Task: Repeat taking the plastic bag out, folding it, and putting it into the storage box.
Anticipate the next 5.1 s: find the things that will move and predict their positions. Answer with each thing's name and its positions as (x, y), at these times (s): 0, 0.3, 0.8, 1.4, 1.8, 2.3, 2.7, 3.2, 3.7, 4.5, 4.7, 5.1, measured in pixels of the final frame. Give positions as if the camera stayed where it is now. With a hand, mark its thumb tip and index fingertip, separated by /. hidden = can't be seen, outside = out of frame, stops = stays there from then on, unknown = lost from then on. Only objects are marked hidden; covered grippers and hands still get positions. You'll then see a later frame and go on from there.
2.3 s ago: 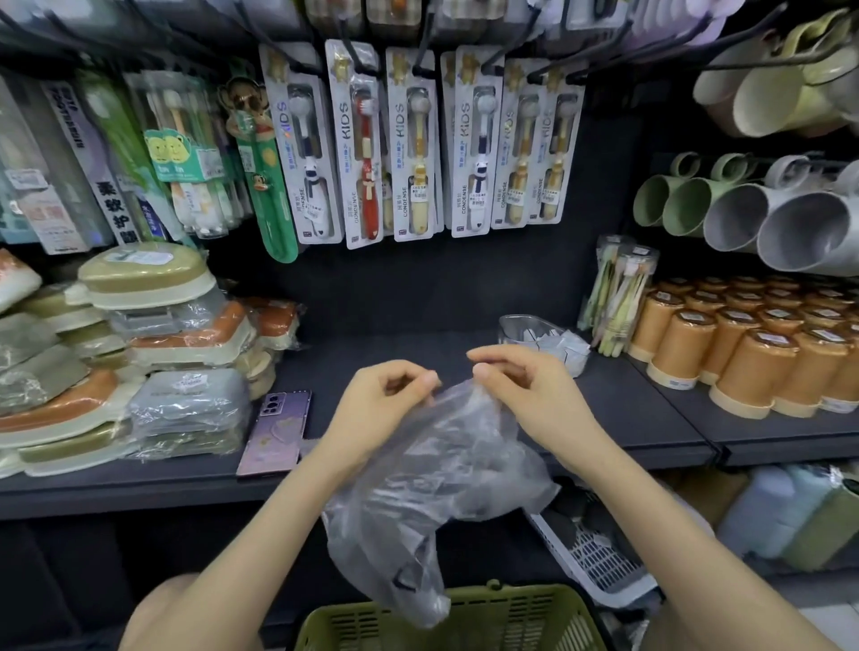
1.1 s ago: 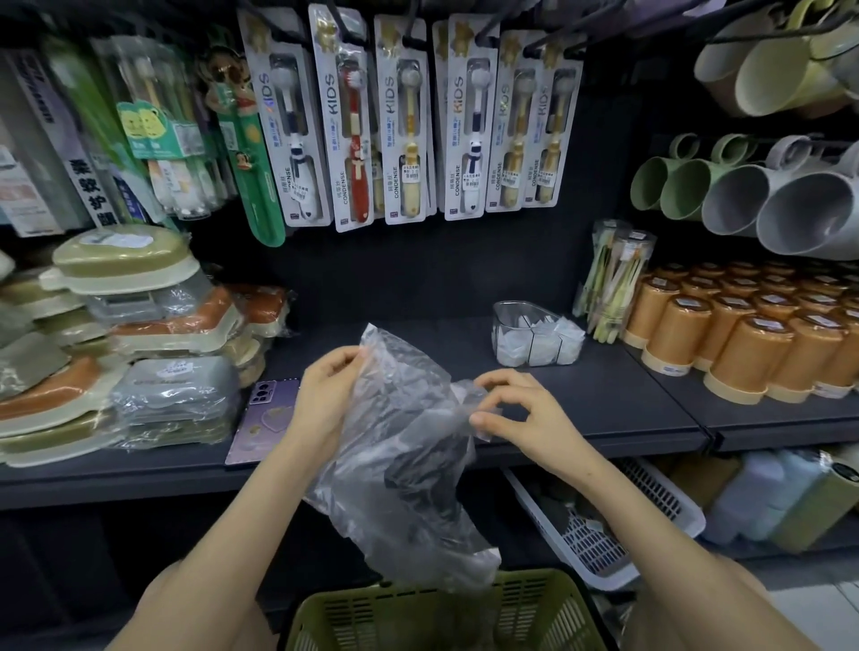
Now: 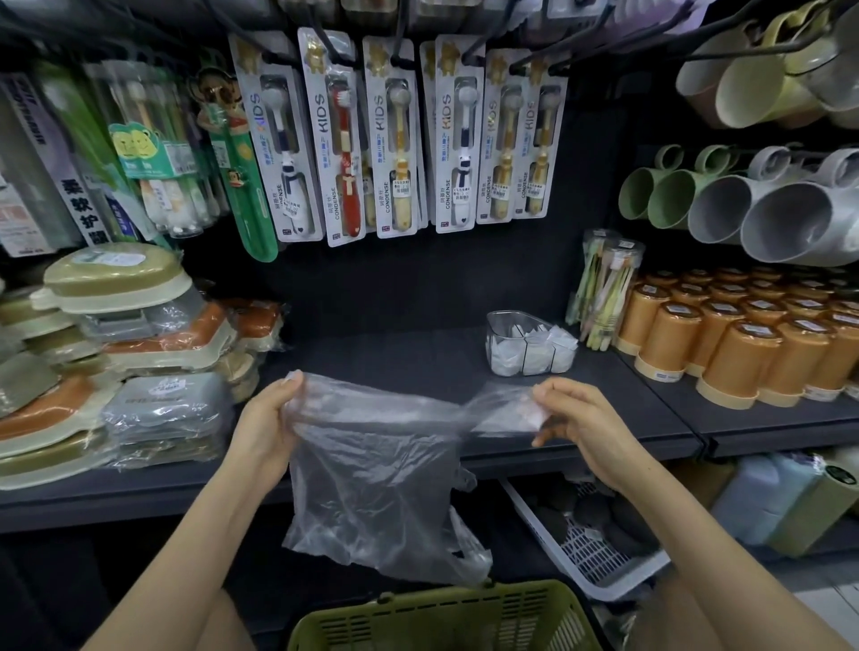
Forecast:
translucent plastic bag: (387, 470) (378, 460) (361, 462) (352, 460) (344, 471) (320, 469) (341, 459) (341, 449) (332, 464) (356, 447) (388, 417) (397, 384)
left hand: (306, 371)/(314, 382) (298, 361)/(296, 367) (303, 352)/(298, 370) (309, 351)/(298, 364) (293, 348)/(285, 363) (264, 350)/(259, 361) (275, 345)/(278, 347) (242, 327)/(255, 335) (233, 336)/(244, 342) (261, 333)/(272, 339) (282, 319)/(293, 330) (326, 310)/(341, 328)
right hand: (523, 389)/(534, 413) (520, 415)/(539, 440) (472, 428)/(473, 378) (409, 407)/(416, 399) (439, 429)/(437, 407) (454, 435)/(453, 428) (479, 443)/(482, 433) (484, 422)/(482, 417) (483, 428)/(479, 435) (512, 391)/(498, 366) (540, 301)/(534, 277) (427, 407)/(413, 383)

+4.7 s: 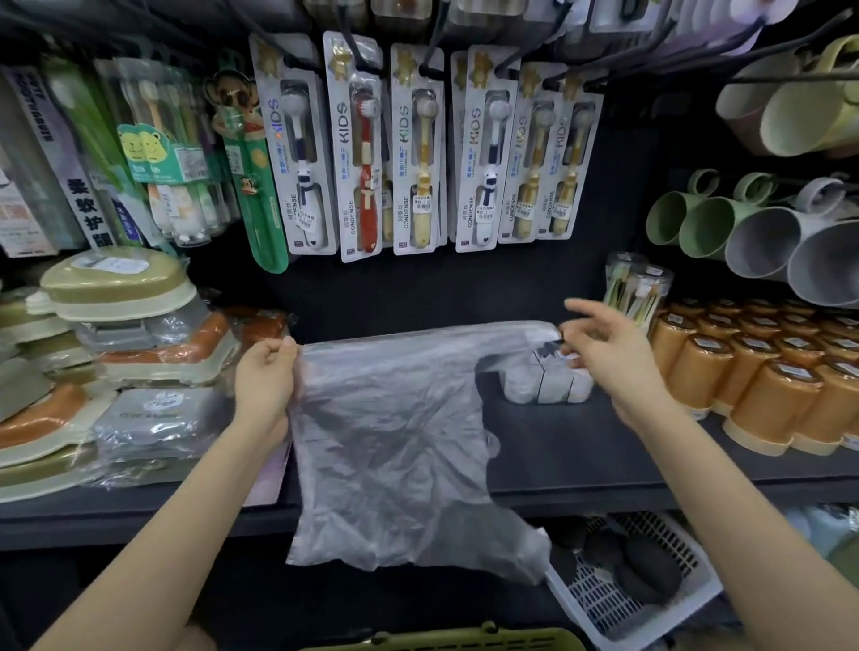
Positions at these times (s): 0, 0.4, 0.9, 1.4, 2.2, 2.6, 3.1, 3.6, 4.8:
translucent plastic bag: (396, 450) (406, 410) (404, 408) (409, 412) (410, 412) (405, 423) (375, 436) (399, 422) (408, 430)
left hand: (289, 337)/(299, 349) (335, 325)/(349, 345) (334, 420)/(329, 444) (325, 436)/(327, 431) (298, 432)/(305, 422) (295, 461)/(312, 433) (311, 466)/(303, 445) (327, 473)/(323, 454) (384, 459)/(378, 442)
right hand: (565, 333)/(560, 306) (439, 444)/(423, 411) (434, 414)/(434, 397) (516, 473)/(520, 476) (518, 447)/(529, 448) (522, 462)/(527, 459) (371, 396)/(366, 386) (326, 409)/(325, 390) (431, 536)/(425, 498)

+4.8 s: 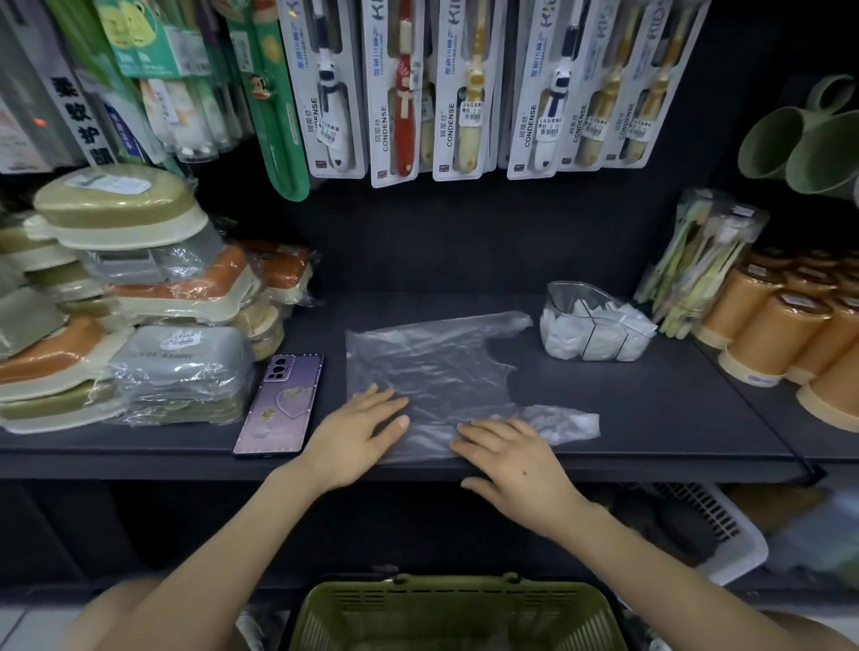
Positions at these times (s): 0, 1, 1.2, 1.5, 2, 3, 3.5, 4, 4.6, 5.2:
translucent plastic bag: (440, 383) (435, 412) (429, 397) (438, 395) (446, 394) (440, 410) (453, 421) (447, 410) (453, 415) (471, 420)
left hand: (416, 414)/(407, 393) (350, 383)/(340, 413) (338, 370)/(336, 399) (340, 371)/(337, 402) (344, 372)/(343, 401) (364, 381)/(350, 393) (365, 385)/(362, 385) (362, 386)/(364, 380) (420, 428)/(413, 374) (423, 425)/(411, 371)
right hand: (462, 493)/(456, 454) (438, 365)/(436, 382) (450, 418)/(447, 368) (478, 395)/(492, 409) (549, 361)/(545, 341) (466, 394)/(472, 393) (483, 400)/(495, 408) (472, 392)/(481, 397) (492, 366)/(493, 347) (557, 423)/(553, 383)

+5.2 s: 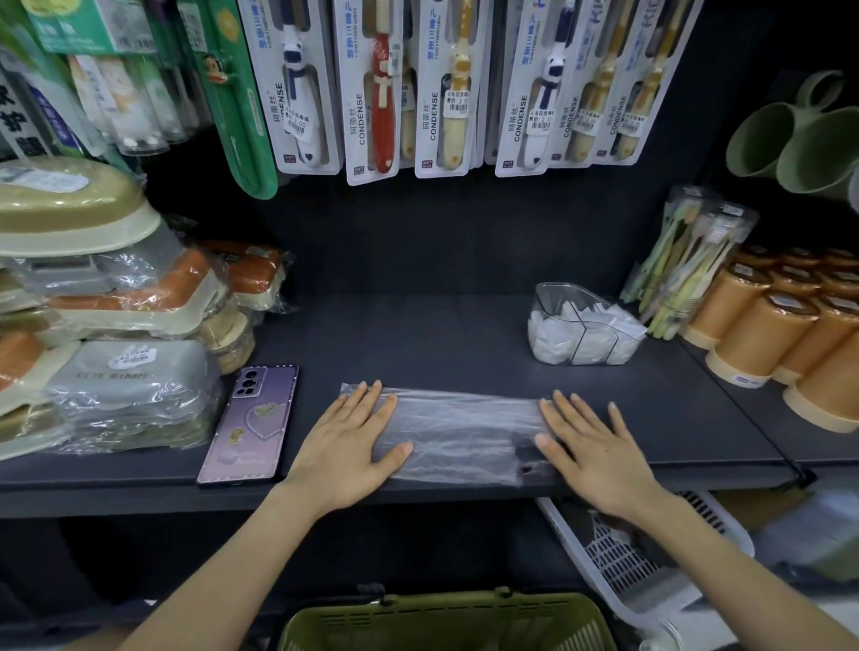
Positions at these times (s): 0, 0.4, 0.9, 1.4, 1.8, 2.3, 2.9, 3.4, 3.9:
translucent plastic bag: (459, 435) (438, 431) (457, 431) (443, 414) (438, 408) (458, 410) (457, 413) (470, 415) (459, 414)
left hand: (408, 445)/(394, 382) (408, 446)/(394, 383) (416, 433)/(395, 378) (384, 408)/(377, 414) (355, 371)/(350, 399) (416, 393)/(409, 368) (430, 419)/(413, 376) stops
right hand: (551, 438)/(543, 390) (457, 443)/(448, 394) (481, 475)/(478, 473) (494, 398)/(492, 412) (486, 387)/(521, 407) (484, 390)/(514, 415) (479, 385)/(464, 372) (523, 401)/(518, 374) (498, 411)/(491, 384)

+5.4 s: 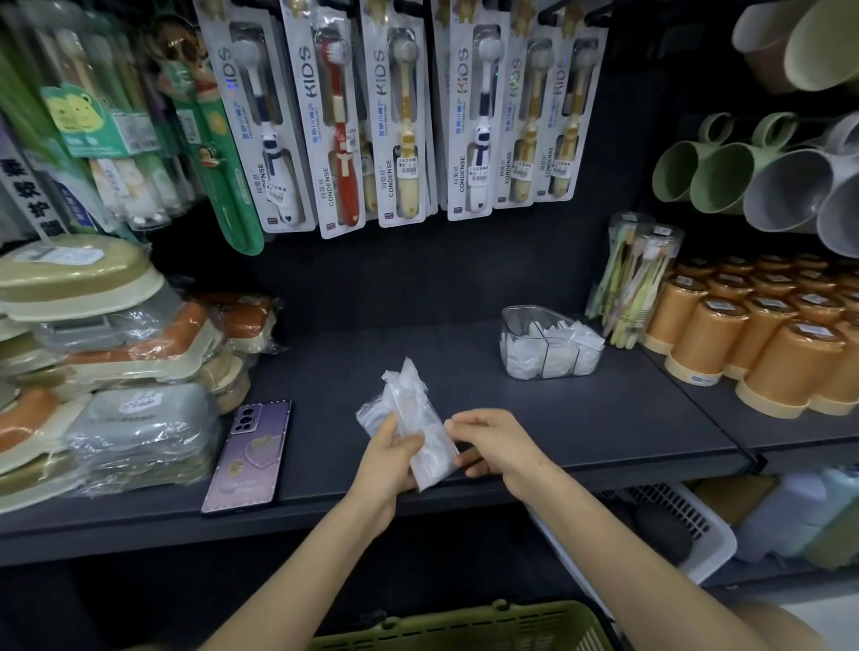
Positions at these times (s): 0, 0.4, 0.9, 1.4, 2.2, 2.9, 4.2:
translucent plastic bag: (416, 423) (412, 435) (420, 440) (454, 458) (450, 455) (456, 456) (443, 470)
left hand: (421, 436)/(424, 411) (413, 425)/(404, 400) (386, 380)/(387, 364) (439, 415)/(437, 421) (446, 443)/(452, 408) (432, 446)/(433, 409) (448, 466)/(450, 439)
right hand: (445, 423)/(446, 424) (430, 442)/(442, 450) (446, 450)/(473, 446) (469, 438)/(482, 449) (455, 437)/(460, 437) (508, 455)/(514, 481) (459, 459)/(451, 445)

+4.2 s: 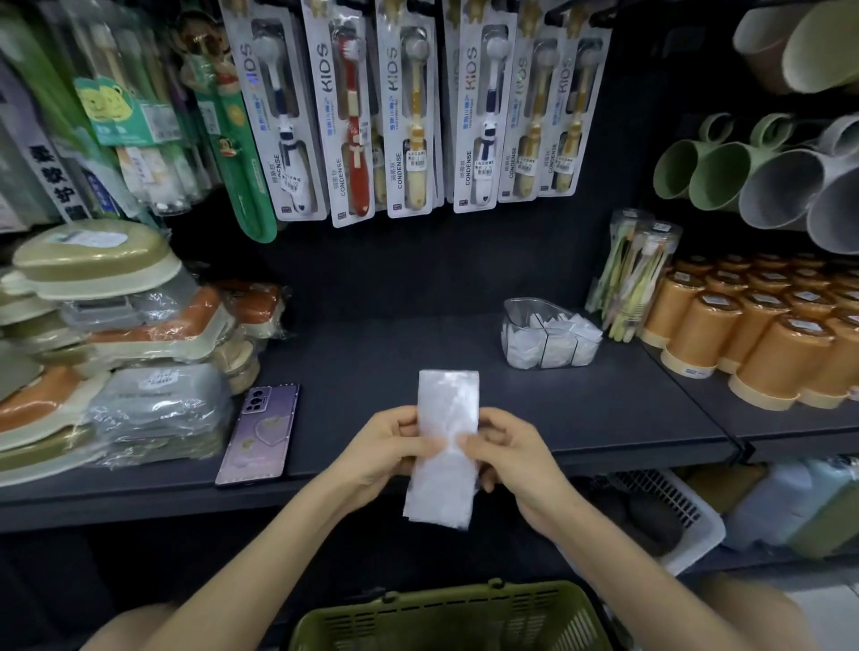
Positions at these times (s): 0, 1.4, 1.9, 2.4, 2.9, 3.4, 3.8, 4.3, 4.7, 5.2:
translucent plastic bag: (444, 448) (520, 363) (580, 349) (588, 316) (538, 346) (541, 355) (534, 371) (535, 374) (543, 340) (543, 340)
clear divided storage box: (549, 337) (549, 337) (549, 337) (546, 336) (555, 349) (555, 357) (566, 367) (565, 366) (558, 352) (555, 340)
left hand: (449, 444)/(451, 421) (503, 384)/(502, 372) (519, 352)/(492, 308) (529, 352)/(504, 302) (541, 388)/(522, 303) (537, 398)/(522, 314) (542, 407)/(533, 319) (539, 406)/(527, 322) (543, 375)/(507, 300) (537, 348)/(498, 289)
right hand: (459, 438)/(452, 425) (525, 379)/(524, 372) (585, 360)/(592, 365) (591, 325)/(599, 335) (553, 338)/(551, 340) (532, 362)/(531, 350) (529, 368)/(534, 352) (530, 393)/(532, 364) (617, 385)/(620, 388) (593, 406)/(604, 407)

